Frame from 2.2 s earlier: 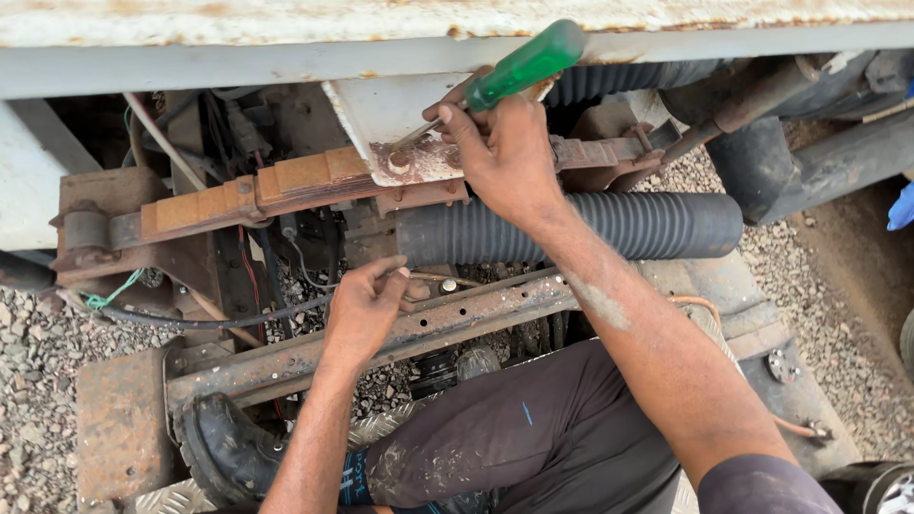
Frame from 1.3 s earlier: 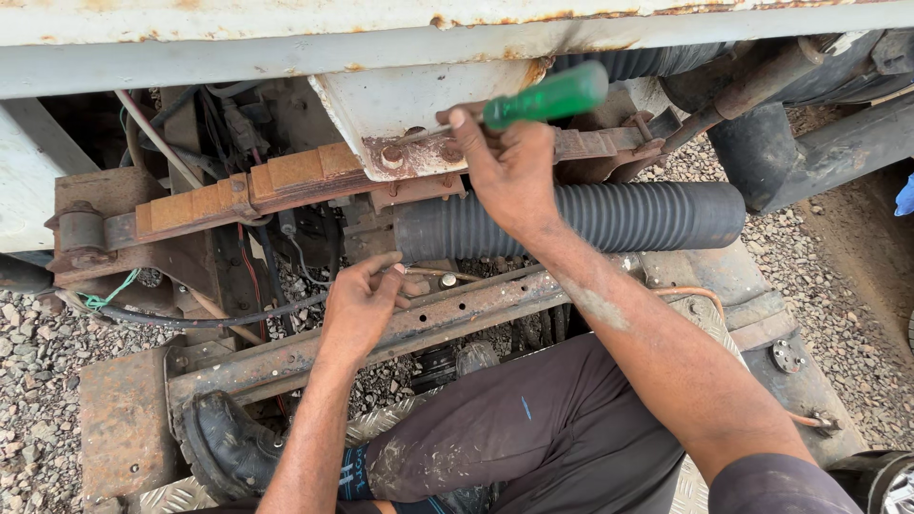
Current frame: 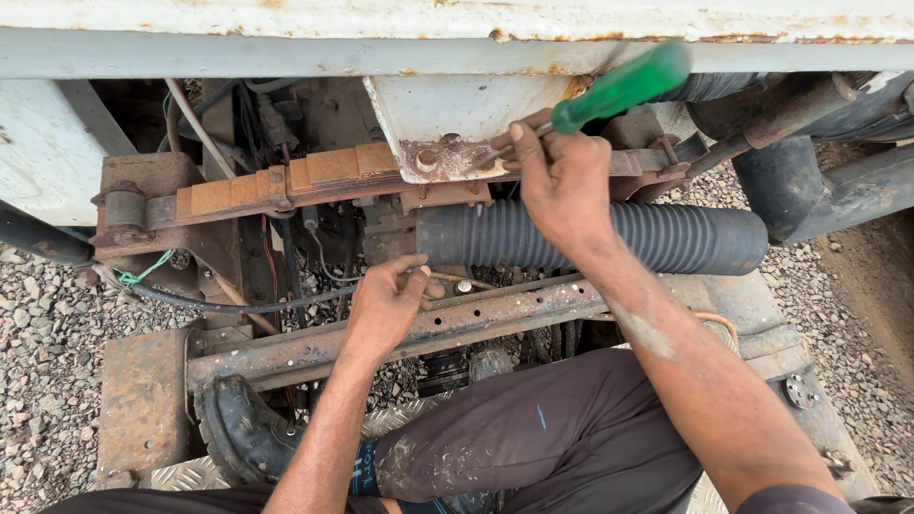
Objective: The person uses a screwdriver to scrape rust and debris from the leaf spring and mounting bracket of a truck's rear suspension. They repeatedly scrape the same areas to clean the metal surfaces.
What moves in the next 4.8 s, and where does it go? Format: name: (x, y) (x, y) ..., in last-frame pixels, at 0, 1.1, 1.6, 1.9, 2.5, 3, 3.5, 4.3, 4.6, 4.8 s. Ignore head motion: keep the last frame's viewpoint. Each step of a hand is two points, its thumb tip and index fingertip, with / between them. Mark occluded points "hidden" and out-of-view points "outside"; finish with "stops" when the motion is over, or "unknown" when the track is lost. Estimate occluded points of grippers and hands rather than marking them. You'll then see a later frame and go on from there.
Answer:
green-handled screwdriver: (571, 114) (575, 114) (579, 112) (552, 146) (566, 124) (539, 158) (541, 156) (544, 147) (563, 140) (558, 133)
right hand: (517, 128)/(507, 140) (520, 127)/(517, 146) (524, 129)/(516, 146) (512, 137)/(506, 144) (508, 139)/(496, 150) (492, 144)/(485, 146) (490, 144)/(481, 146) (491, 145)/(480, 157) (507, 139)/(496, 149) (500, 141)/(491, 160)

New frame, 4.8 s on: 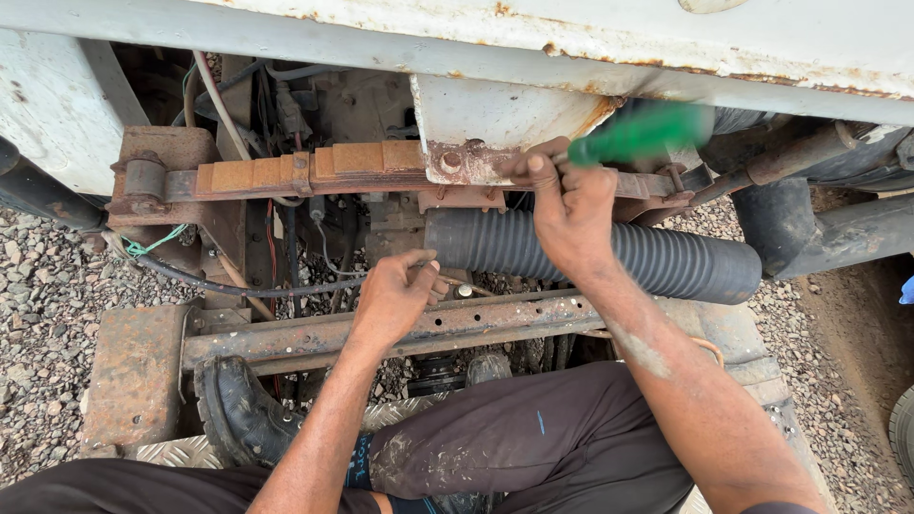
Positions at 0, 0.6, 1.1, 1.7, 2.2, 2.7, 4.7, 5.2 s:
green-handled screwdriver: (586, 150) (563, 177) (614, 150) (604, 143) (601, 141) (614, 137) hidden hidden
right hand: (529, 152)/(517, 169) (511, 165)/(500, 175) (563, 142)/(548, 153) (550, 147)/(539, 160) (545, 145)/(531, 161) (563, 140)/(548, 156) unknown

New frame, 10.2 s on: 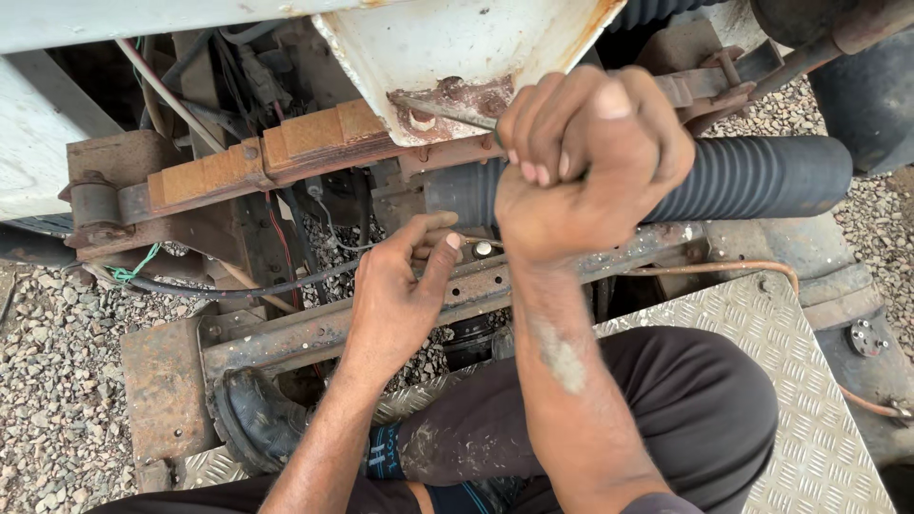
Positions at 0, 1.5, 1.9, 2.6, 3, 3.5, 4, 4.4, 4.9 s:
green-handled screwdriver: (491, 124) (530, 144) (570, 144) (547, 148) (497, 158) (490, 237) (463, 244) (452, 242) (450, 221)
left hand: (455, 242)/(452, 218) (450, 241)/(449, 219) (448, 238)/(445, 216) (446, 241)/(445, 219) (457, 244)/(452, 219) (466, 246)/(492, 232) (433, 220)/(497, 223) (417, 212)/(490, 225) (432, 219)/(486, 231)
right hand: (667, 122)/(606, 184) (672, 119)/(621, 169) (711, 138)/(655, 178) (669, 144)/(624, 189) (571, 178)/(542, 194) (499, 269)/(510, 224) (459, 258)/(450, 242) (432, 244)/(436, 240) (444, 239)/(453, 229)

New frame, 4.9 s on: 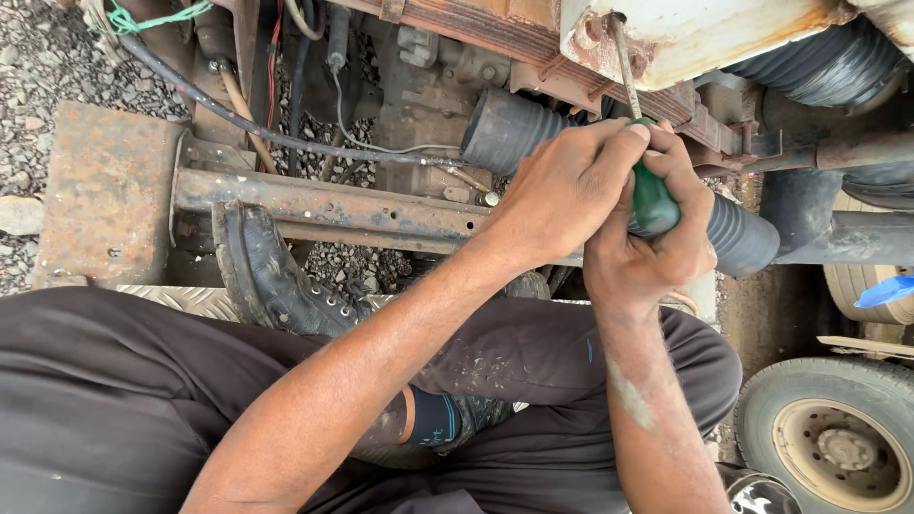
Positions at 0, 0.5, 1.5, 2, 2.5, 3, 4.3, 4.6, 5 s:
green-handled screwdriver: (640, 143) (618, 112) (692, 157) (704, 166) (720, 174) (704, 150) (800, 119) (832, 0) (812, 16)
left hand: (633, 132)/(639, 168) (620, 130)/(630, 129) (571, 145)/(576, 159) (564, 141)/(569, 160) (555, 136)/(561, 156) (556, 144)/(561, 162) (574, 153)/(574, 160) (579, 139)/(579, 144) (583, 140)/(577, 144)
right hand: (623, 157)/(661, 149) (596, 152)/(637, 114) (694, 208)/(729, 187) (715, 199)/(729, 173) (731, 205)/(736, 178) (723, 185)/(736, 178) (887, 133)/(867, 139) outside outside/(847, 7)

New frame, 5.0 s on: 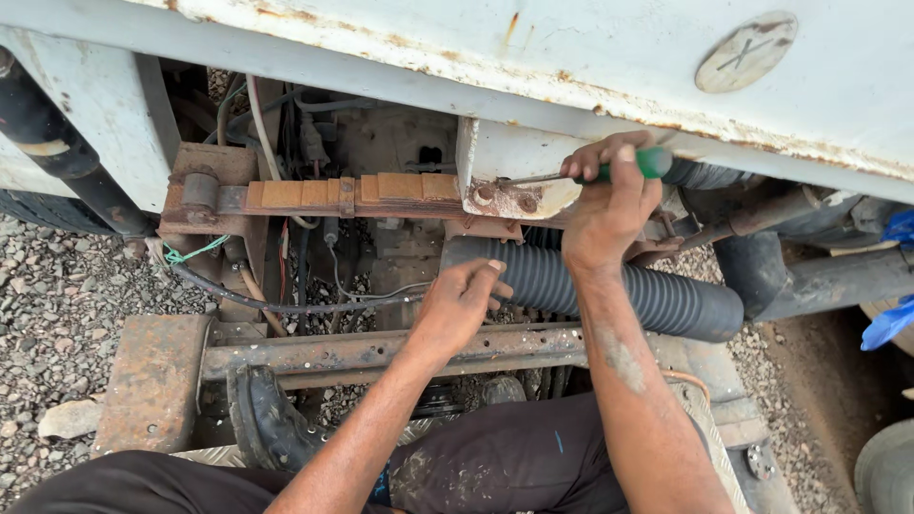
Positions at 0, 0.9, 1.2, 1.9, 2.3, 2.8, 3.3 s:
green-handled screwdriver: (586, 173) (591, 190) (606, 196) (613, 216) (603, 219) (598, 220) (579, 226)
right hand: (620, 147)/(605, 163) (551, 174)/(564, 201) (578, 176)/(575, 176) (563, 196)/(559, 193) (554, 190)/(549, 188) (547, 191)/(543, 189) (537, 203)/(534, 194)

